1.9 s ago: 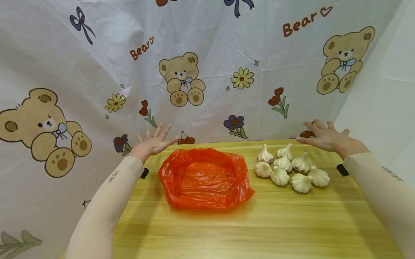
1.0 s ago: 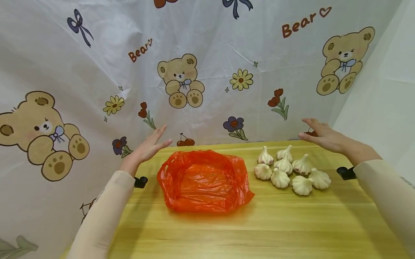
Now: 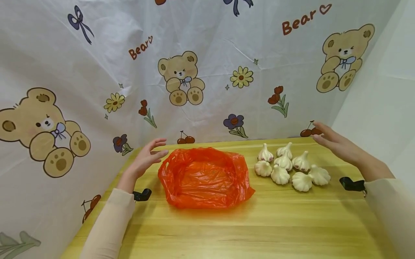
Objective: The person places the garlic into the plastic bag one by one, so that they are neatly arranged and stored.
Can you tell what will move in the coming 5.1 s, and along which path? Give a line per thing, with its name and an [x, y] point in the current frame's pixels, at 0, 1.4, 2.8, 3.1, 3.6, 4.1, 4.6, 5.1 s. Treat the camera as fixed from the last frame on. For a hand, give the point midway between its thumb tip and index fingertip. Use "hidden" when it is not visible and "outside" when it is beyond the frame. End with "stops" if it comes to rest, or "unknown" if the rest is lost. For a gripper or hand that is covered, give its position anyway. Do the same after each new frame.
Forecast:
left hand: [169, 146] [173, 161] [175, 167] stops
right hand: [319, 129] [326, 145] [325, 156] [324, 162] [323, 170] [322, 175] [322, 175] [323, 172]

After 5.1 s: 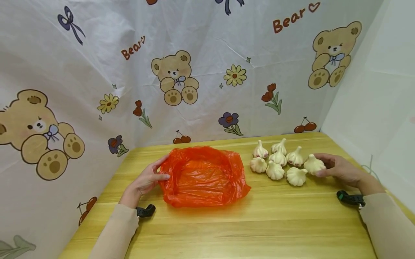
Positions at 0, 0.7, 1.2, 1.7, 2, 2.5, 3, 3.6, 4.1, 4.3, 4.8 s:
white garlic bulb: [314, 166] [311, 155] [299, 150] [288, 147] [277, 144] [259, 139] [238, 136] [214, 131] [197, 136] [193, 138] [187, 146]
right hand: [317, 166] [316, 154] [305, 148] [293, 145] [282, 141] [262, 139] [240, 136] [215, 134] [197, 138] [192, 139] [187, 147]

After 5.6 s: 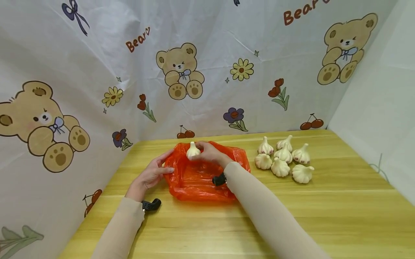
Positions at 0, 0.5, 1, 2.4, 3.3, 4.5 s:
right hand: [193, 153] [193, 157] [193, 157] [190, 148] [192, 155] [218, 170]

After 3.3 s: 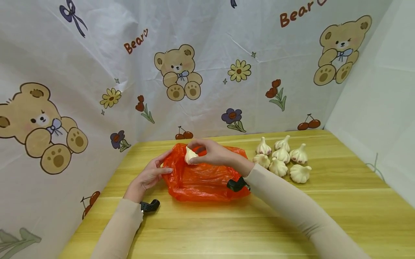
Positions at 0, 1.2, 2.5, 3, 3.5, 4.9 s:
right hand: [190, 156] [217, 171] [253, 175] [273, 167] [294, 157] [302, 168]

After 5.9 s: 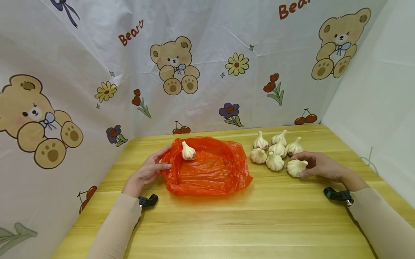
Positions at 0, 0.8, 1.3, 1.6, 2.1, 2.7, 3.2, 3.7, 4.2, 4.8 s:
white garlic bulb: [296, 168] [295, 168] [296, 167] [297, 165] [297, 156] [286, 150] [268, 146] [252, 141] [235, 136] [215, 131]
right hand: [299, 167] [299, 168] [300, 168] [301, 166] [301, 158] [290, 152] [270, 147] [253, 144] [235, 141] [215, 135]

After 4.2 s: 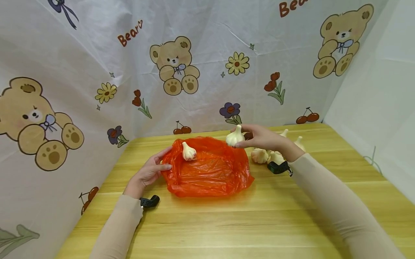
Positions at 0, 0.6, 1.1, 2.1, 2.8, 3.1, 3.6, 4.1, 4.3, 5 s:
white garlic bulb: [235, 137] [215, 132] [201, 132] [200, 143] [203, 150] [202, 151] [203, 152] [203, 154] stops
right hand: [236, 141] [215, 135] [201, 136] [200, 145] [203, 151] [204, 151] [203, 152] [205, 149] [205, 147] [206, 143]

